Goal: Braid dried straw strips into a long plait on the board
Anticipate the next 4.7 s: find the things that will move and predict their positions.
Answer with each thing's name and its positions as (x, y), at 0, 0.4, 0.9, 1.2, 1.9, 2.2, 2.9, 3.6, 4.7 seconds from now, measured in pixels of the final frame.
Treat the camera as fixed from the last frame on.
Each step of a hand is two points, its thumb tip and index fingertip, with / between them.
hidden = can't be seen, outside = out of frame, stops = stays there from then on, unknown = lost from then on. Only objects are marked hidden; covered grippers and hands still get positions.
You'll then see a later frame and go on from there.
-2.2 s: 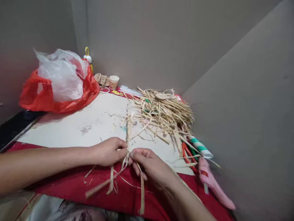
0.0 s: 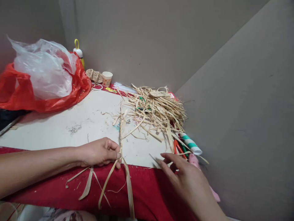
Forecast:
wide tapered straw strip: (157, 161) (171, 190) (162, 180) (137, 192) (123, 191) (122, 190) (117, 189) hidden hidden
right hand: (161, 161)/(160, 158) (160, 159)/(159, 164) (160, 154)/(160, 156) (130, 168)/(132, 174) (122, 160)/(125, 173) (122, 157)/(125, 171) (120, 162)/(121, 174) (122, 152)/(123, 153) (120, 160)/(122, 155)

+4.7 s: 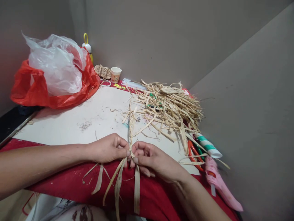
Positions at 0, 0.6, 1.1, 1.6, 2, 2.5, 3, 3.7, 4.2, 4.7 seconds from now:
left hand: (136, 154)/(131, 163) (130, 154)/(128, 162) (123, 157)/(124, 166) (125, 161)/(127, 170) (121, 165)/(125, 168) (121, 154)/(123, 157) (119, 153)/(121, 156) (118, 154)/(123, 149) (122, 157)/(122, 160) (117, 165)/(121, 165)
right hand: (133, 159)/(134, 154) (129, 151)/(131, 165) (126, 151)/(127, 164) (124, 155)/(127, 171) (121, 154)/(128, 169) (125, 153)/(122, 159) (125, 153)/(122, 161) (124, 151)/(130, 169) (126, 151)/(128, 171) (126, 152)/(127, 169)

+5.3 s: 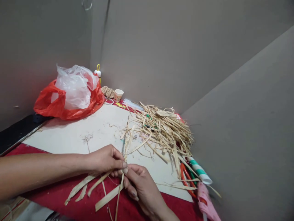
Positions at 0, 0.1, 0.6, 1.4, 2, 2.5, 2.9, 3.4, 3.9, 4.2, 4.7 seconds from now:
braided straw plait: (125, 150) (125, 149) (125, 158) (129, 153) (129, 150) (127, 152) (126, 151) (129, 151) stops
thin curved straw strip: (142, 144) (142, 144) (140, 140) (137, 135) (128, 149) (102, 190) (116, 196) (115, 196) (116, 197) (114, 200) hidden
left hand: (130, 166)/(123, 173) (130, 166)/(122, 173) (151, 135)/(145, 135) (154, 131)/(154, 130) (140, 134)/(138, 134) (124, 163)/(118, 163) (124, 165)/(121, 165) (129, 164)/(124, 161) (133, 164)/(127, 165) (130, 164)/(126, 166) (133, 170)/(125, 167)
right hand: (124, 165)/(124, 180) (124, 164)/(125, 181) (123, 167)/(117, 172) (126, 166)/(119, 169) (126, 165)/(123, 175) (124, 164)/(125, 179) (124, 164)/(123, 178) (126, 164)/(126, 180) (128, 165)/(129, 181) (126, 169)/(126, 175) (125, 172)/(128, 180)

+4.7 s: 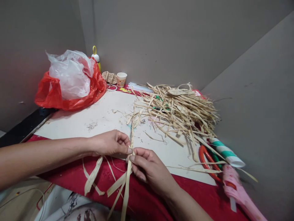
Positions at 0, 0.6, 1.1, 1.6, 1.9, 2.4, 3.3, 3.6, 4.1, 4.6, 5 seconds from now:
left hand: (137, 153)/(130, 151) (135, 154)/(129, 153) (134, 155)/(126, 156) (128, 155)/(123, 157) (130, 156)/(128, 159) (136, 157)/(133, 162) (134, 157)/(129, 155) (132, 158)/(128, 155) (124, 156)/(125, 165) (126, 166)/(128, 167) (124, 176)/(128, 172)
right hand: (129, 156)/(133, 164) (129, 158)/(132, 164) (129, 157)/(133, 166) (131, 161)/(135, 169) (126, 165)/(129, 183) (128, 167)/(127, 181) (143, 153)/(138, 152) (129, 152)/(132, 165) (125, 154)/(126, 167) (124, 155)/(127, 171) (124, 155)/(128, 171)

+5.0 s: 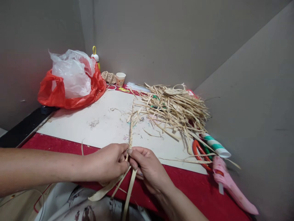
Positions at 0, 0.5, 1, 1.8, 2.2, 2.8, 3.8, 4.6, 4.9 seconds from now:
left hand: (128, 167)/(131, 164) (133, 150)/(130, 157) (129, 150)/(128, 158) (132, 152)/(126, 158) (137, 154)/(130, 161) (141, 152)/(134, 158) (127, 166)/(128, 167) (132, 152)/(129, 160) (132, 152)/(129, 161)
right hand: (128, 148)/(132, 162) (130, 147)/(130, 160) (128, 150)/(130, 161) (132, 156)/(135, 171) (130, 163)/(127, 168) (137, 148)/(135, 159) (127, 151)/(132, 167) (130, 153)/(127, 163) (128, 154)/(129, 166)

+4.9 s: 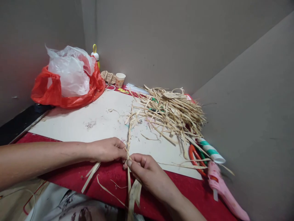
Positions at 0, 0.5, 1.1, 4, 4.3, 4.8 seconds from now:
braided straw plait: (129, 139) (130, 140) (135, 142) (135, 121) (131, 113) (140, 104)
left hand: (129, 157)/(126, 166) (132, 159)/(125, 164) (138, 160)/(133, 169) unknown
right hand: (126, 159)/(126, 172) (133, 162)/(137, 174) (128, 174)/(129, 181) (137, 87)/(137, 88) (143, 82)/(143, 83) (160, 76)/(165, 77)

